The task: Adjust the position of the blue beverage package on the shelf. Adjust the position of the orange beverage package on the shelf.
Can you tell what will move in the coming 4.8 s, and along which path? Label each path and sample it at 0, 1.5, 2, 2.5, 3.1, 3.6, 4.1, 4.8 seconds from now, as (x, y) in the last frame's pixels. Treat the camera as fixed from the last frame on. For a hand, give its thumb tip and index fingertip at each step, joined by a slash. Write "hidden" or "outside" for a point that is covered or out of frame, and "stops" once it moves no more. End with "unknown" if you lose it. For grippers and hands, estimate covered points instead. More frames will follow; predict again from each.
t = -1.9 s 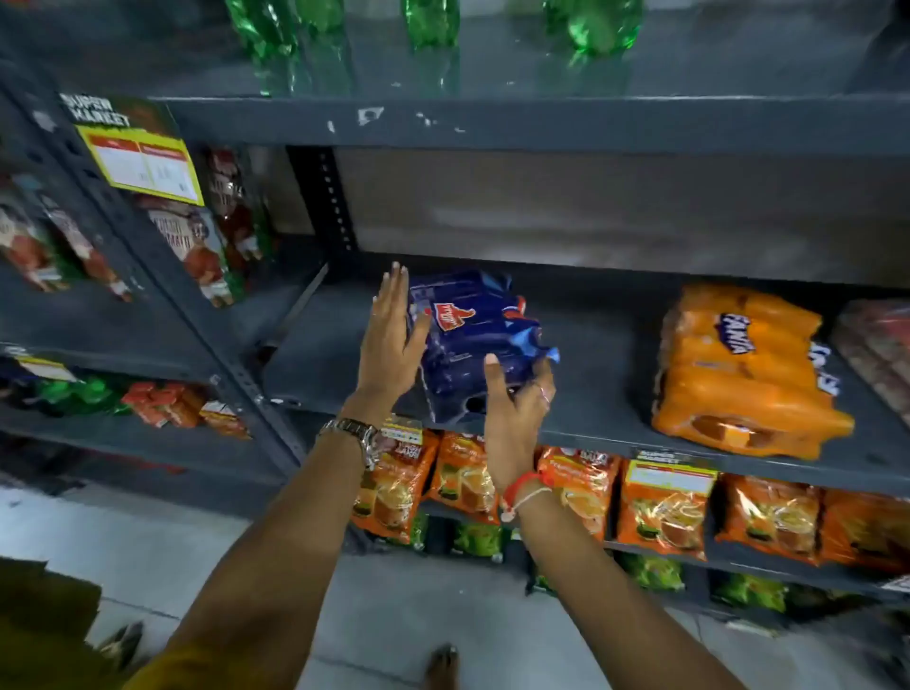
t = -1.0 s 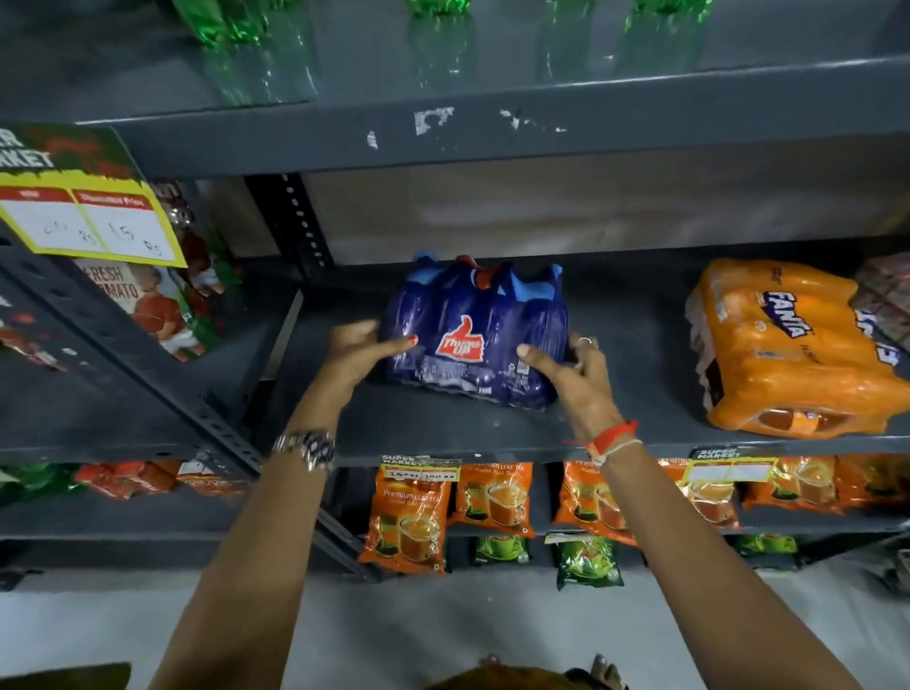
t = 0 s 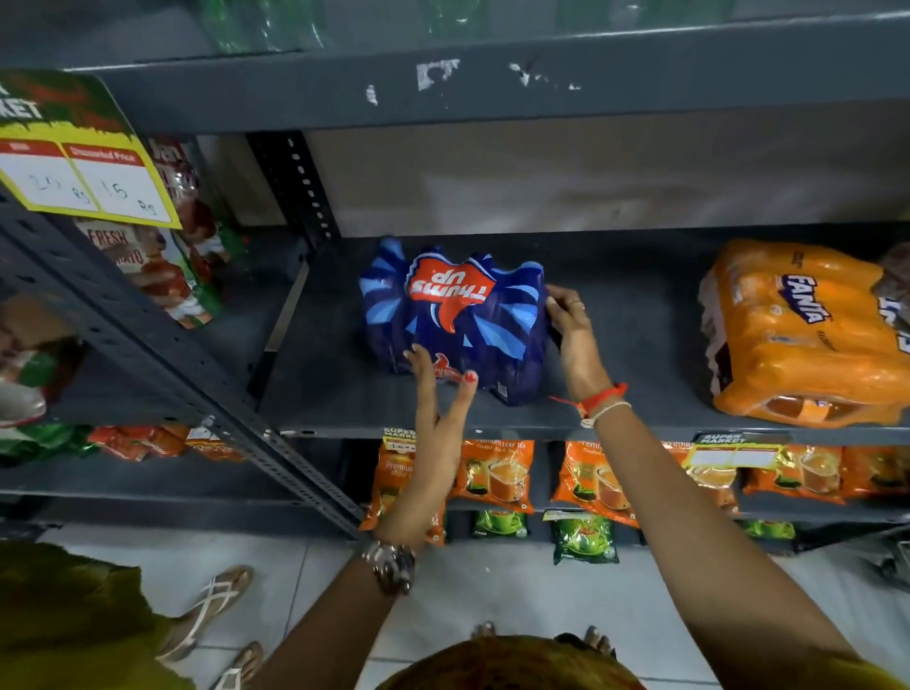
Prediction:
blue Thums Up bottle pack: (455, 320) (406, 320) (367, 326) stops
orange Fanta bottle pack: (805, 334) (805, 334) (799, 327) (794, 320) (782, 302) (794, 320) (807, 310) (730, 308)
left hand: (478, 371)/(421, 339) (314, 314)/(328, 310) unknown
right hand: (548, 307)/(536, 301) (500, 304)/(511, 302) unknown

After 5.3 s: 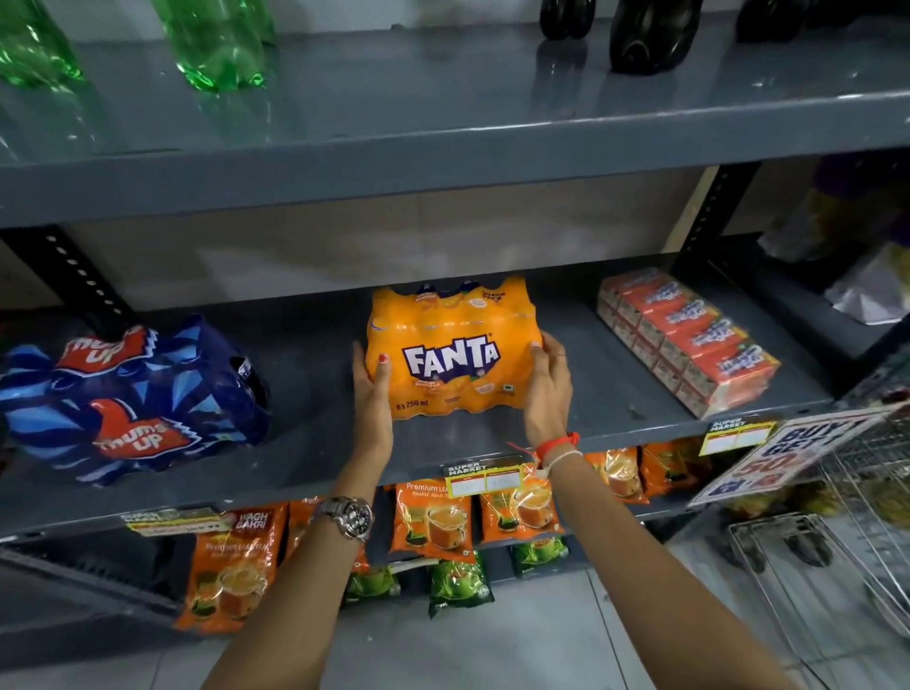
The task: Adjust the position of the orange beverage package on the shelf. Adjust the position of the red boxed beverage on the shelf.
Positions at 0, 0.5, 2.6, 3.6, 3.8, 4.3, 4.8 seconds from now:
red juice carton pack: (685, 341) (668, 340) (666, 353) (677, 344) (683, 344) (694, 345) (742, 363)
left hand: (387, 356)/(358, 339) (629, 390)/(587, 342) (662, 339)/(656, 337) (646, 333)/(647, 329) (642, 324)/(616, 333) (636, 339)/(667, 352) (664, 358)/(693, 371)
right hand: (536, 343)/(541, 333) (744, 338)/(724, 382) (705, 435)/(716, 399) (772, 319)/(767, 321) (805, 303)/(786, 311) (788, 320)/(774, 320) (841, 336)/(814, 339)

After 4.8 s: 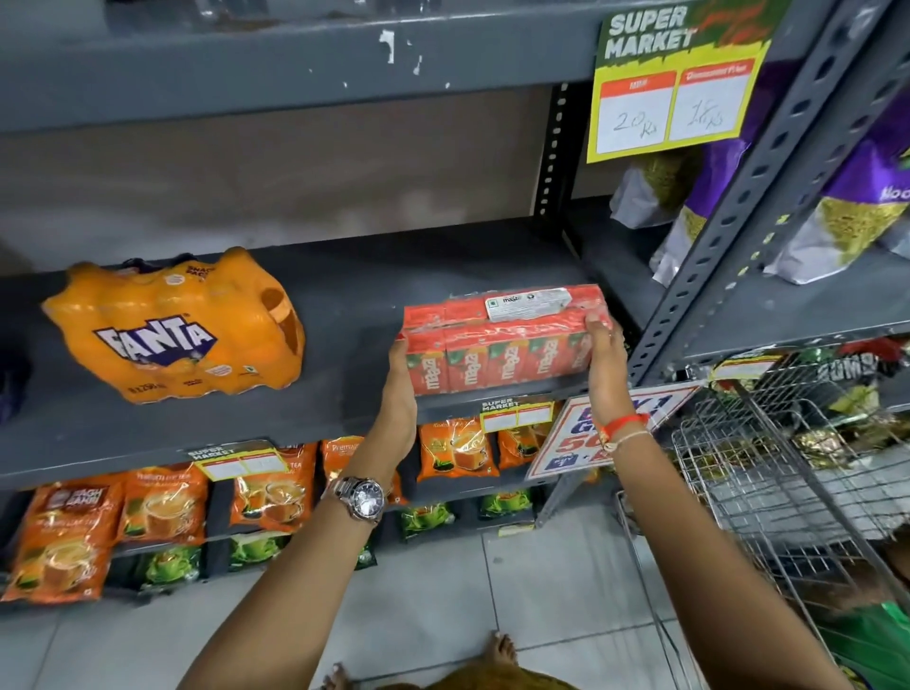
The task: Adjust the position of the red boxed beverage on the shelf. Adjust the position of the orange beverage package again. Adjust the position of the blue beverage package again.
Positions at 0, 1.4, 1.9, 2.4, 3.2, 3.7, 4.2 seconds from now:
blue Thums Up bottle pack: (9, 387) (9, 387) (9, 387) (9, 387) (128, 349) (158, 357) (153, 363)
orange Fanta bottle pack: (178, 327) (182, 327) (184, 343) (185, 360) (218, 358) stops
red juice carton pack: (505, 340) (456, 346) (456, 346) (456, 346) hidden hidden hidden
left hand: (404, 336)/(440, 350) (63, 279)/(108, 293) unknown
right hand: (590, 312)/(590, 314) (243, 277)/(233, 290) unknown

